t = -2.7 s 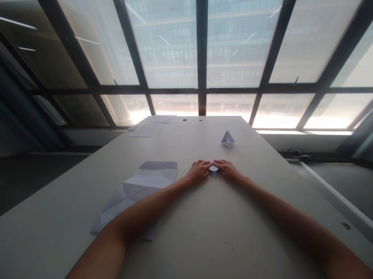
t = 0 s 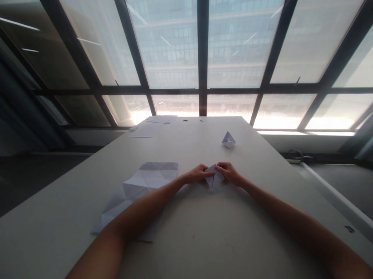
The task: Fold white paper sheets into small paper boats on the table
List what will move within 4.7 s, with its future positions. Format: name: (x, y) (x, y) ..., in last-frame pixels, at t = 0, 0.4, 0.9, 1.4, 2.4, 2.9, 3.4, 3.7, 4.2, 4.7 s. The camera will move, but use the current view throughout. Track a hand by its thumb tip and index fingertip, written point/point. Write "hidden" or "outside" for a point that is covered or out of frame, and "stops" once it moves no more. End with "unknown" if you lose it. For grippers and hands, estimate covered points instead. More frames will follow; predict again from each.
white folded paper boat: (214, 177) (212, 168) (212, 163) (212, 167) (213, 180) (213, 180) (213, 173) (212, 164) (211, 159) (209, 158)
left hand: (215, 173)/(209, 179) (214, 166)/(210, 173) (214, 170)/(211, 171) (214, 169)/(210, 175) (215, 171)/(208, 178) (214, 168)/(208, 176) (210, 162)/(211, 169) (202, 155)/(205, 156) (197, 151)/(198, 157) (201, 153)/(200, 153)
right hand: (214, 167)/(219, 172) (212, 173)/(215, 175) (214, 170)/(215, 171) (216, 163)/(216, 173) (214, 170)/(219, 176) (214, 168)/(220, 175) (218, 163)/(222, 170) (222, 159)/(223, 165) (227, 156)/(227, 161) (223, 157)/(223, 161)

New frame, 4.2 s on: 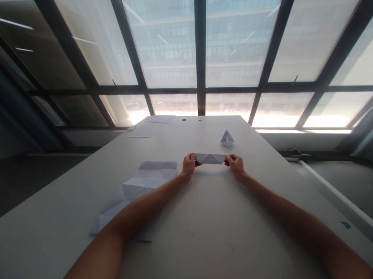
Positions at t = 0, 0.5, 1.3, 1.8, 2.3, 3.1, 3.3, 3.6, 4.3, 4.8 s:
white folded paper boat: (210, 159) (208, 158) (211, 168) (212, 173) (213, 179) (213, 174) (213, 169) (217, 163) (217, 159) (225, 153)
left hand: (196, 151)/(197, 157) (200, 153)/(199, 153) (212, 167)/(211, 163) (213, 168)/(211, 170) (203, 155)/(204, 159) (213, 167)/(210, 173) (214, 168)/(210, 175) (216, 170)/(211, 178) (210, 161)/(209, 169) (211, 162)/(208, 172)
right hand: (226, 155)/(226, 161) (222, 157)/(222, 160) (212, 168)/(214, 173) (212, 168)/(216, 175) (212, 175)/(217, 179) (213, 169)/(217, 175) (215, 164)/(219, 171) (220, 159)/(222, 166) (217, 163)/(219, 168) (225, 155)/(228, 158)

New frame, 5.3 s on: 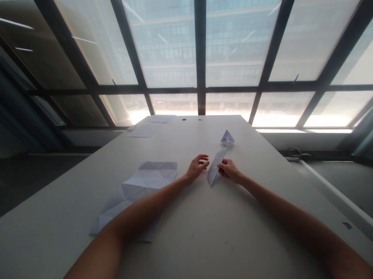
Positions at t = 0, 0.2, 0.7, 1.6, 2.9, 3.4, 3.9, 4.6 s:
left hand: (210, 162)/(209, 158) (215, 168)/(214, 162) (214, 168)/(214, 158) (212, 166)/(211, 170) (211, 169)/(212, 163) (209, 169)/(211, 161) (206, 164)/(204, 157) (206, 162)/(205, 154)

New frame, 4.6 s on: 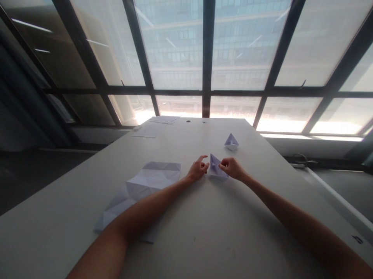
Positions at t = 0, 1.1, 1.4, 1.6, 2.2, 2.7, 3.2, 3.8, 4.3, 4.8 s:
white folded paper boat: (216, 168) (216, 142) stops
creased white paper sheet: (148, 190) (148, 190) (148, 190) (148, 190) (148, 190) (149, 193) (148, 193) (193, 178) (218, 181) (220, 182)
left hand: (209, 164)/(208, 157) (206, 162)/(207, 157) (206, 162)/(208, 157) (206, 162)/(208, 157) (189, 150)/(192, 149) (171, 168)/(172, 165) (174, 159)/(173, 160) (201, 146)/(203, 146) (218, 166)/(219, 163) (212, 172)/(216, 164)
right hand: (219, 165)/(222, 169) (220, 143)/(220, 142) (220, 140)/(222, 140) (223, 135)/(225, 137) (200, 150)/(200, 155) (176, 167)/(177, 165) (175, 164)/(177, 165) (210, 154)/(211, 154) (232, 160)/(232, 154) (213, 172)/(213, 162)

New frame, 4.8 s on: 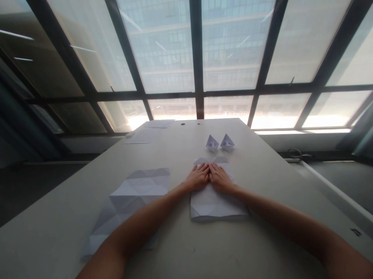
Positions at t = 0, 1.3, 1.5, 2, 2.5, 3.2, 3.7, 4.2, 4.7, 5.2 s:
left hand: (209, 175)/(213, 166) (213, 177)/(214, 166) (213, 177)/(214, 167) (211, 177)/(215, 167) (211, 175)/(215, 168) (211, 175)/(215, 166) (211, 175)/(215, 168) (211, 175)/(215, 166) (215, 179)/(220, 171) (218, 185)/(219, 168)
right hand: (210, 174)/(209, 164) (217, 171)/(217, 163) (221, 168)/(221, 161) (215, 175)/(205, 166) (221, 170)/(219, 163) (215, 175)/(212, 166) (223, 167)/(223, 161) (216, 174)/(213, 165) (218, 171)/(215, 164) (218, 172)/(215, 164)

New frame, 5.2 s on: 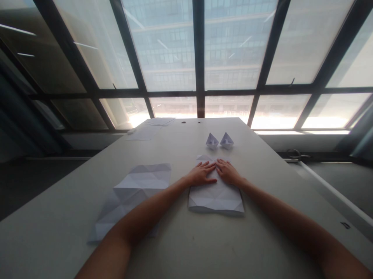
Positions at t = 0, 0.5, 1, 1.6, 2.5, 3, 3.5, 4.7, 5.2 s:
creased white paper sheet: (215, 182) (215, 182) (215, 181) (217, 179) (216, 170) (213, 165) (212, 163) (214, 175) (213, 174)
left hand: (217, 182)/(218, 165) (216, 181)/(219, 167) (210, 173)/(214, 165) (215, 179)/(214, 163) (208, 162)/(204, 168) (197, 152)/(193, 160) (198, 156)/(194, 149) (216, 177)/(217, 164) (216, 176)/(216, 163)
right hand: (217, 169)/(214, 162) (217, 169)/(214, 162) (210, 177)/(207, 164) (216, 181)/(212, 163) (222, 162)/(220, 163) (223, 159)/(223, 156) (225, 159)/(224, 157) (215, 171)/(213, 162) (214, 171)/(213, 162)

